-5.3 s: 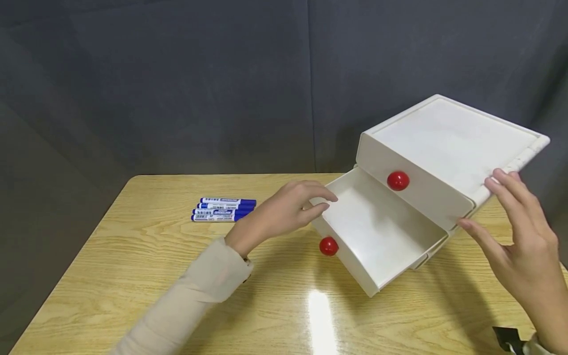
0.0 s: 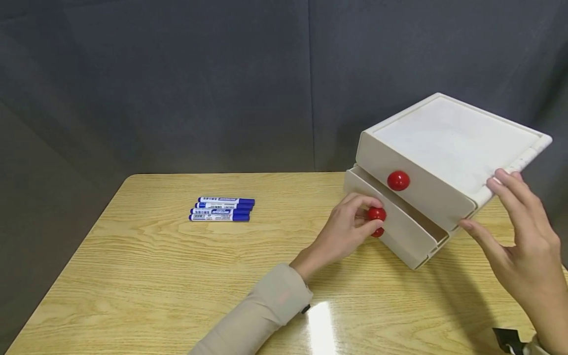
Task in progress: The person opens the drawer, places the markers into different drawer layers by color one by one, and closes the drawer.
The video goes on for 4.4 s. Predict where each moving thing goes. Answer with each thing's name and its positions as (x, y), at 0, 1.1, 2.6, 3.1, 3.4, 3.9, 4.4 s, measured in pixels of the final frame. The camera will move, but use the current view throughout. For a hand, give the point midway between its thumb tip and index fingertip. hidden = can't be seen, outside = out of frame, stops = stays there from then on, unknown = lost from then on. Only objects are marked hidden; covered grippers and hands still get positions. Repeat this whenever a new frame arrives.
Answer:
left hand: (377, 214) (382, 208) (372, 216) (375, 223) (375, 226) stops

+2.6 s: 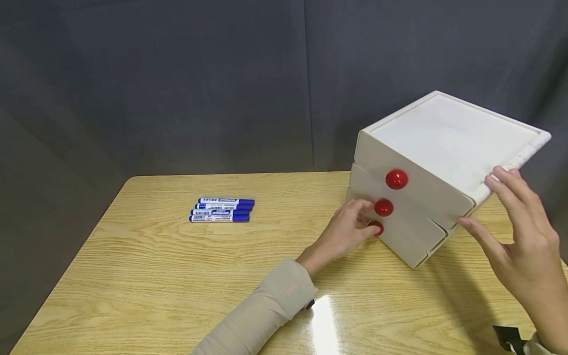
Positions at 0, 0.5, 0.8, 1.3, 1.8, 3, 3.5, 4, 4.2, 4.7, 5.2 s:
white drawer with red knob: (386, 237) (386, 237) (386, 236) (386, 237) (384, 238) (382, 236) (379, 237) (376, 238) (375, 239) (372, 241) (371, 242)
left hand: (372, 215) (374, 222) (375, 225) (374, 225) (372, 228) (368, 231) (362, 234) (357, 239) (355, 241) (349, 245) (347, 248)

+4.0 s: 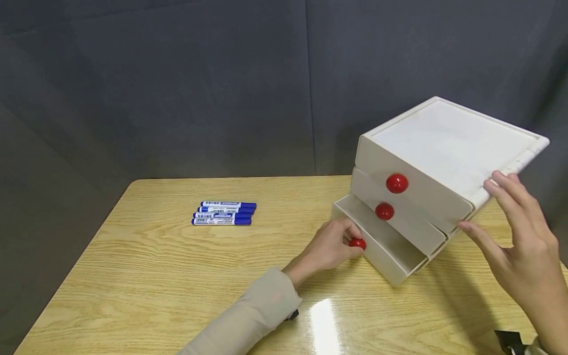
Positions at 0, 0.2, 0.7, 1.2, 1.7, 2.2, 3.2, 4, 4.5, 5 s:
white drawer with red knob: (377, 242) (376, 242) (373, 244) (372, 245) (369, 247) (366, 250) (361, 253) stops
left hand: (358, 242) (356, 244) (350, 248) (348, 251) (341, 253) (336, 260) (327, 265) (316, 248) (300, 237) (284, 229)

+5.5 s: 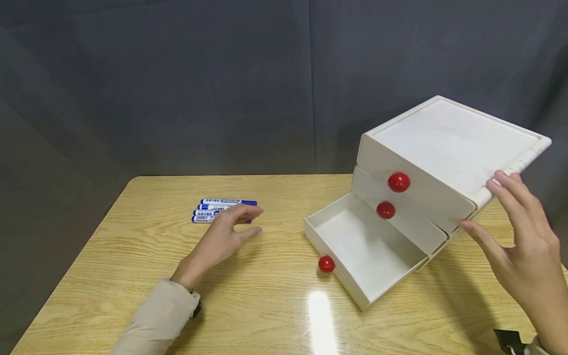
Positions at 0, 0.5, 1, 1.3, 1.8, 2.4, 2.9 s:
left hand: (265, 219) (254, 215) (242, 213) (235, 211) (227, 210) (218, 210) (214, 213)

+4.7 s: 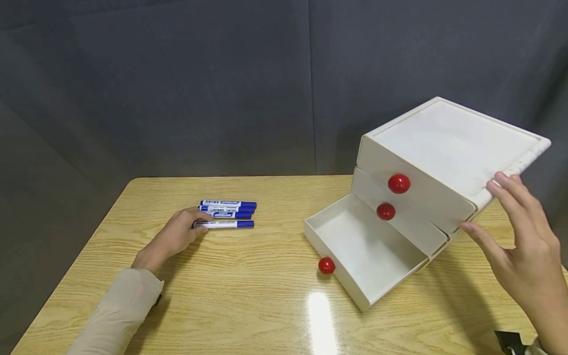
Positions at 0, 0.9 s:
white marker with blue cap: (224, 225) (235, 217)
left hand: (216, 221) (227, 214)

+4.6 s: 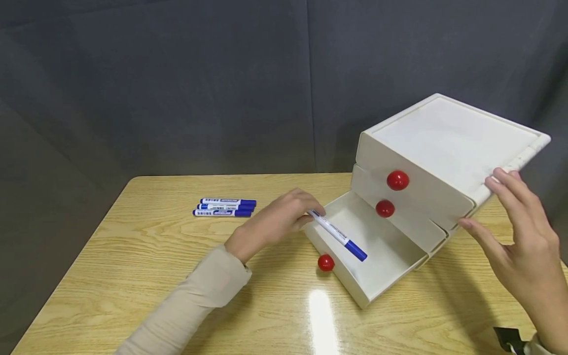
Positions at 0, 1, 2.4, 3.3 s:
white marker with blue cap: (338, 235) (346, 250) (345, 254) (344, 265)
left hand: (318, 217) (329, 227) stops

